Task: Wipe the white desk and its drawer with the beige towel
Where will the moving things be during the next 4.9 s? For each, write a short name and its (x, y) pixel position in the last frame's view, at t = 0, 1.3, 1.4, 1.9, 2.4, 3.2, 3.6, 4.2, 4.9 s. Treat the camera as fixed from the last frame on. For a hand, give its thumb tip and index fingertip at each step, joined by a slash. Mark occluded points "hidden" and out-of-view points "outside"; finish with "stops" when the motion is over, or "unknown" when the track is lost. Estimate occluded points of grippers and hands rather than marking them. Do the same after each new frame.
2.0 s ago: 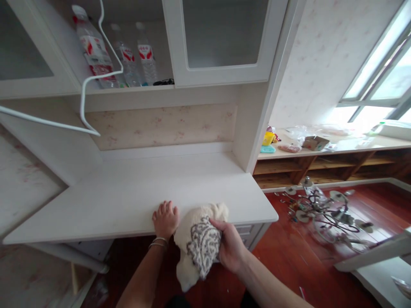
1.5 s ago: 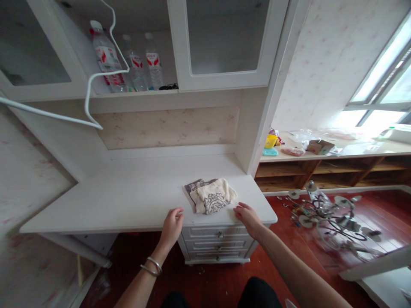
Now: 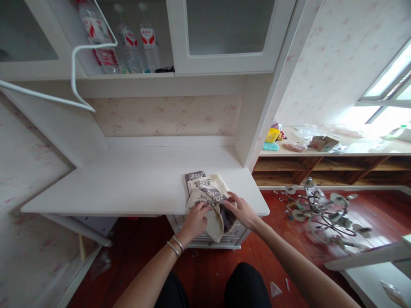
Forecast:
beige patterned towel: (209, 202) (206, 204) (205, 217) (201, 215) (195, 214) (172, 194) (184, 183) (192, 183) (198, 187)
left hand: (202, 219)/(214, 211) (195, 216)/(195, 217) (192, 218)/(193, 215) (178, 215)/(182, 214) (175, 217)/(179, 220) (137, 187)/(141, 193) (144, 156)/(145, 156) (173, 204)/(178, 202) (178, 178)/(181, 177)
right hand: (226, 205)/(225, 193) (196, 239)/(182, 220) (199, 198)/(193, 193) (191, 185)/(190, 184) unknown

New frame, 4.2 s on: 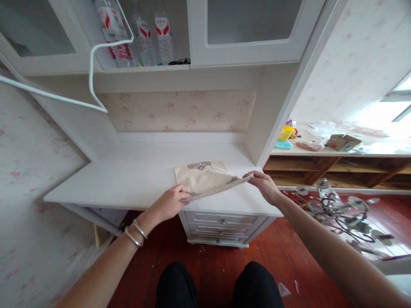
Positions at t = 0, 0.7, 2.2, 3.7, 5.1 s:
beige patterned towel: (207, 180) (211, 185) (219, 201) (185, 178) (184, 180)
left hand: (188, 201)/(193, 198) (191, 174)/(194, 173) (203, 220)/(205, 220) (186, 188)/(190, 179) (179, 207)/(169, 196)
right hand: (248, 178)/(247, 177) (238, 167)/(236, 166) (238, 206)/(235, 206) (259, 199)/(257, 192) (224, 224)/(221, 220)

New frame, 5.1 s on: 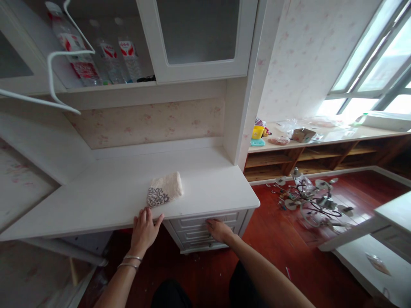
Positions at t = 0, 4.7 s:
beige patterned towel: (165, 189) (238, 256)
left hand: (161, 217)/(151, 208) (246, 277)/(247, 244)

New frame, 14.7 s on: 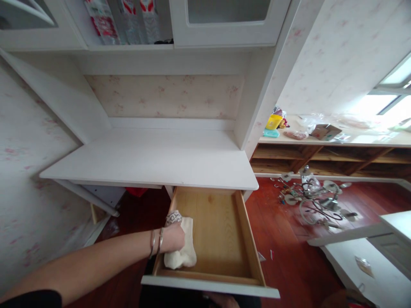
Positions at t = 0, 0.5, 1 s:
beige patterned towel: (181, 243) (184, 203) (178, 240)
left hand: (177, 247)/(172, 246) (182, 205)/(178, 208) (173, 253)/(172, 251)

